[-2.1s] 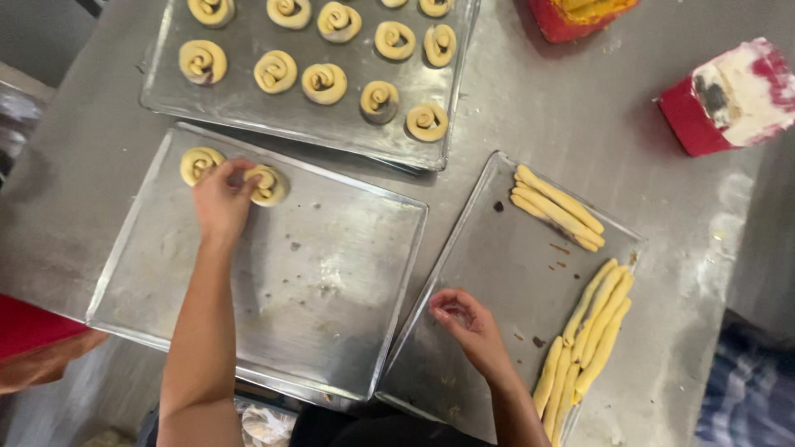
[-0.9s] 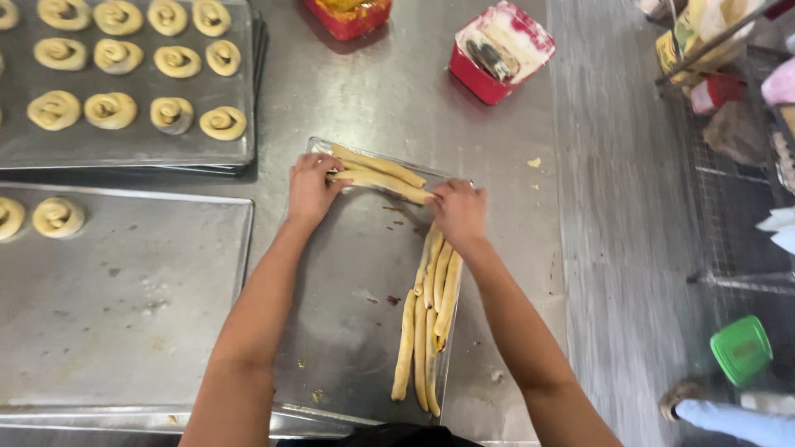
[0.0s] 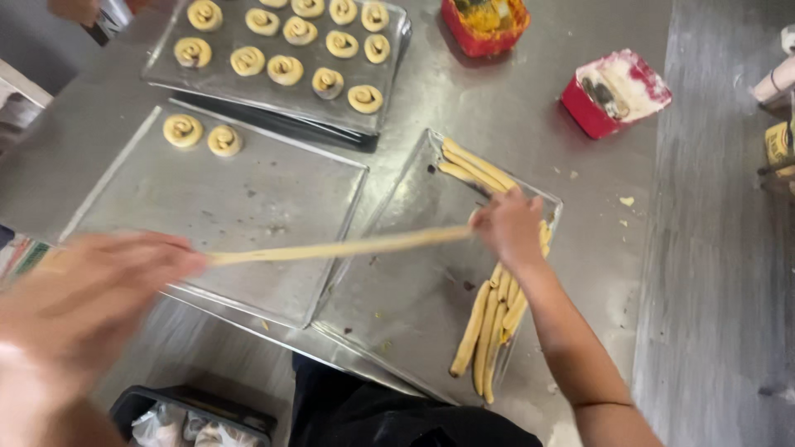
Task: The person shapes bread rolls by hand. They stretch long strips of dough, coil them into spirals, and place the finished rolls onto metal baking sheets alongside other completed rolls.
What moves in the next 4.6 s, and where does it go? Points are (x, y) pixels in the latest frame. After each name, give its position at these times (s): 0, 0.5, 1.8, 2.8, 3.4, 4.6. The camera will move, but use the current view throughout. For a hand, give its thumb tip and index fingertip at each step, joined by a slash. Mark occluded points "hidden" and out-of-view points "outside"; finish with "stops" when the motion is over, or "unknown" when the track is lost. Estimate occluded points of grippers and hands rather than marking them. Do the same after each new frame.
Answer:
yellow dough strip: (342, 248) (383, 179) (340, 158) (327, 164) hidden (277, 192)
left hand: (153, 289)/(174, 260) (200, 223)/(213, 218) (303, 162)/(324, 171) (197, 196)/(212, 177) (225, 138)/(230, 129) (253, 186)/(262, 168)
right hand: (479, 218)/(487, 220) (351, 164)/(353, 168) (287, 132)/(288, 128) (417, 161)/(418, 157) (246, 166)/(253, 156) (283, 196)/(281, 189)

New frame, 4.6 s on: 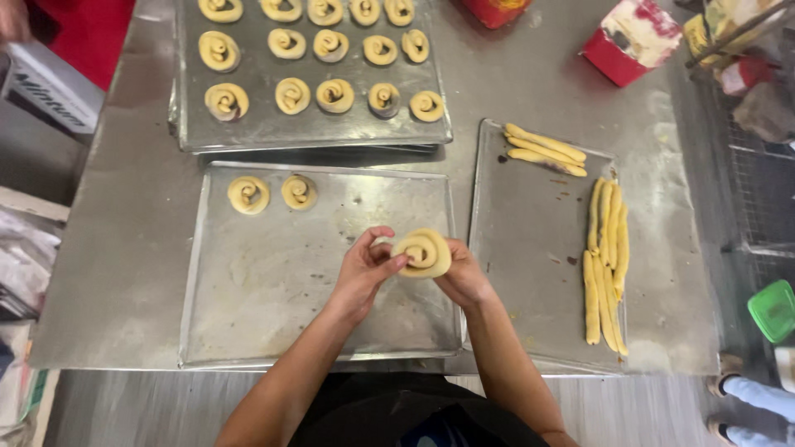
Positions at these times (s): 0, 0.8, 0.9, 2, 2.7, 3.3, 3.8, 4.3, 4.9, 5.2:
yellow dough strip: (422, 253) (364, 186) (367, 183) (377, 191) stops
yellow dough strip: (545, 161) (545, 161) (545, 161) (571, 203) (610, 234) (572, 198) (541, 222) (492, 218) (418, 201) (422, 195)
left hand: (404, 257)/(396, 233) (366, 188)/(337, 155) (375, 181)/(351, 146) (447, 195)/(442, 196) (551, 266)/(569, 245) (495, 252)/(497, 244) (526, 179)/(530, 164) (466, 211)/(475, 211) (426, 199)/(418, 186) (423, 193)/(413, 169)
right hand: (424, 254)/(414, 246) (436, 200)/(436, 192) (472, 197)/(471, 190) (705, 214)/(699, 207) (715, 196)/(717, 202) (594, 200)/(609, 194) (536, 243)/(548, 226) (497, 219)/(490, 209) (441, 200)/(434, 190) (530, 170)/(531, 165)

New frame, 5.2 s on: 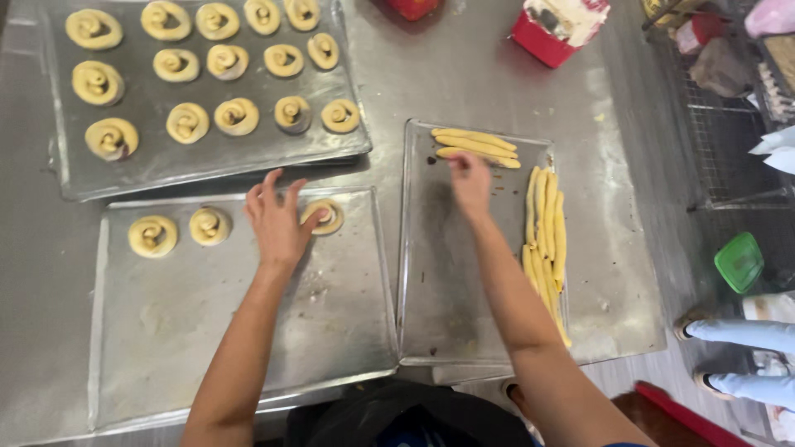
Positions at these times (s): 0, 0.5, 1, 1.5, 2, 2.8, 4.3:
yellow dough strip: (323, 216) (302, 217) stops
yellow dough strip: (478, 155) (478, 155) (482, 155) (556, 225) (439, 240) (446, 315) (128, 313)
left hand: (325, 213)/(308, 188) (428, 174)/(426, 155) (383, 149)/(376, 140) (372, 258)/(381, 245) (186, 172)/(193, 158) (397, 207)/(394, 200) (124, 310)/(107, 311)
right hand: (454, 164)/(453, 159) (492, 164)/(511, 163) (563, 180)/(566, 177) (685, 164)/(685, 160) (599, 306)/(609, 300) (426, 308)/(435, 285) (153, 291)/(154, 290)

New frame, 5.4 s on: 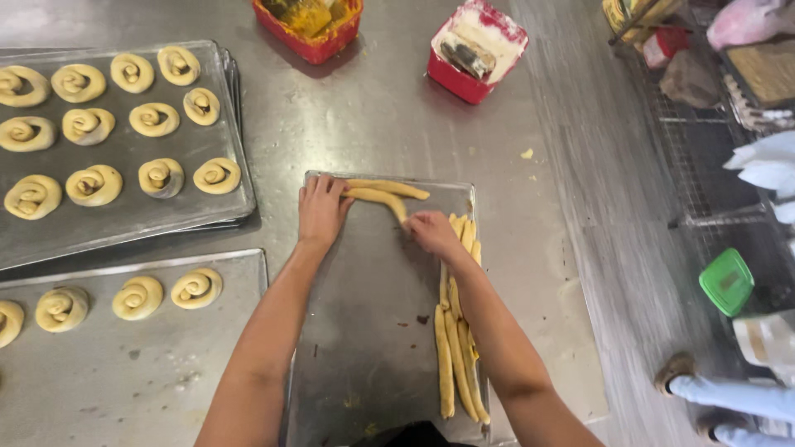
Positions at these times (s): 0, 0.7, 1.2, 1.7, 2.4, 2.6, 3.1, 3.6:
yellow dough strip: (380, 199) (233, 294) (136, 404) outside (82, 415) (108, 430) (58, 402) (22, 382)
right hand: (411, 220)/(414, 228) (438, 249)/(436, 244) outside outside (27, 442)/(30, 433) (92, 432)/(85, 427) (75, 378)/(64, 383) (202, 309)/(198, 297)

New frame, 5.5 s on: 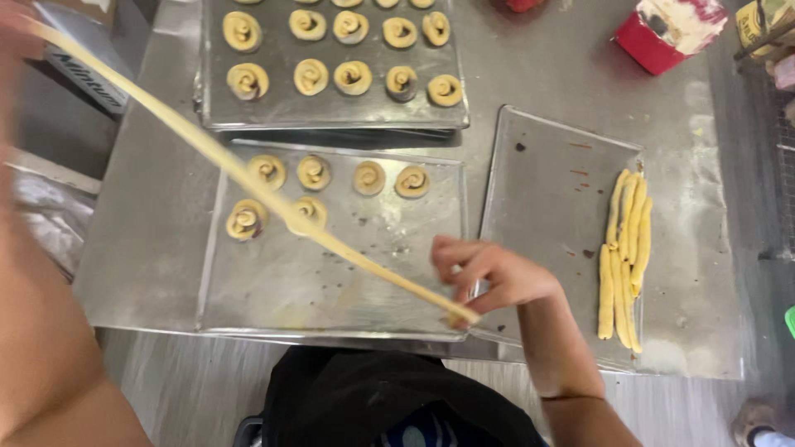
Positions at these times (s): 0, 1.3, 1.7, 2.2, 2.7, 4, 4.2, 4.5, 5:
yellow dough strip: (255, 184) (403, 255) (372, 272) (356, 223) (353, 229) stops
yellow dough strip: (605, 292) (605, 292) (605, 292) (605, 292) (605, 292) (453, 227) (418, 236) (544, 268) (317, 192)
left hand: (95, 120)/(109, 102) (386, 259)/(395, 248) (350, 265)/(360, 256) (348, 224)/(342, 212) (482, 269)/(490, 262) unknown
right hand: (460, 307)/(460, 295) (398, 255)/(395, 244) (385, 264)/(372, 260) (375, 223)/(377, 214) (539, 299)/(543, 297) (610, 369)/(603, 360) (561, 376)/(549, 367) (728, 263)/(711, 268) (467, 348)/(465, 339)

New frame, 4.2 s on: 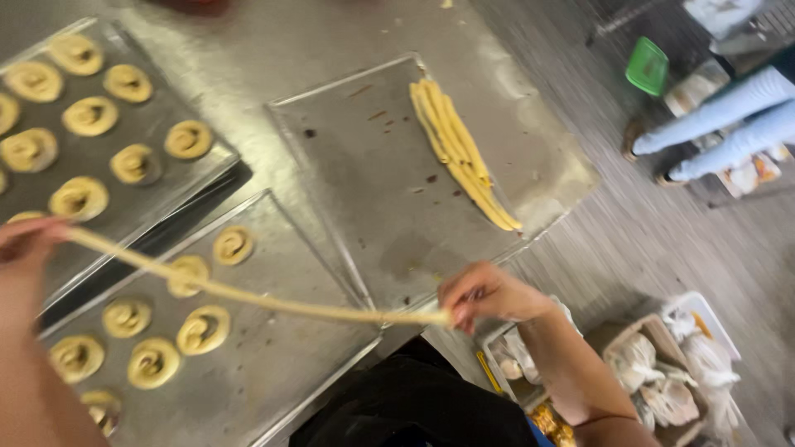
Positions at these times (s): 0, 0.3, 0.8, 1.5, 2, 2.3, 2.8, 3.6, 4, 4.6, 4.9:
yellow dough strip: (248, 298) (365, 244) (70, 382) (237, 393) (286, 312) (283, 304) (253, 293) stops
yellow dough strip: (467, 140) (467, 140) (467, 140) (467, 140) (467, 140) (467, 140) (467, 140) (467, 140) (473, 123) (405, 154) (246, 296)
left hand: (59, 236)/(58, 227) (172, 374)/(180, 355) outside (147, 302)/(127, 304) (274, 314)/(260, 311) (244, 315)/(257, 307) (243, 295)/(221, 287) (444, 112)/(448, 106) (453, 96)/(449, 91) (208, 146)/(208, 142) (72, 441)/(53, 435)
right hand: (453, 312)/(440, 311) (507, 111)/(499, 124) (321, 411)/(313, 405) (247, 402)/(248, 371) (277, 322)/(269, 313) (288, 304)/(271, 292) (294, 280)/(283, 263) (468, 181)/(482, 173) (478, 175)/(484, 170) (587, 181)/(578, 164) (399, 160)/(400, 158)

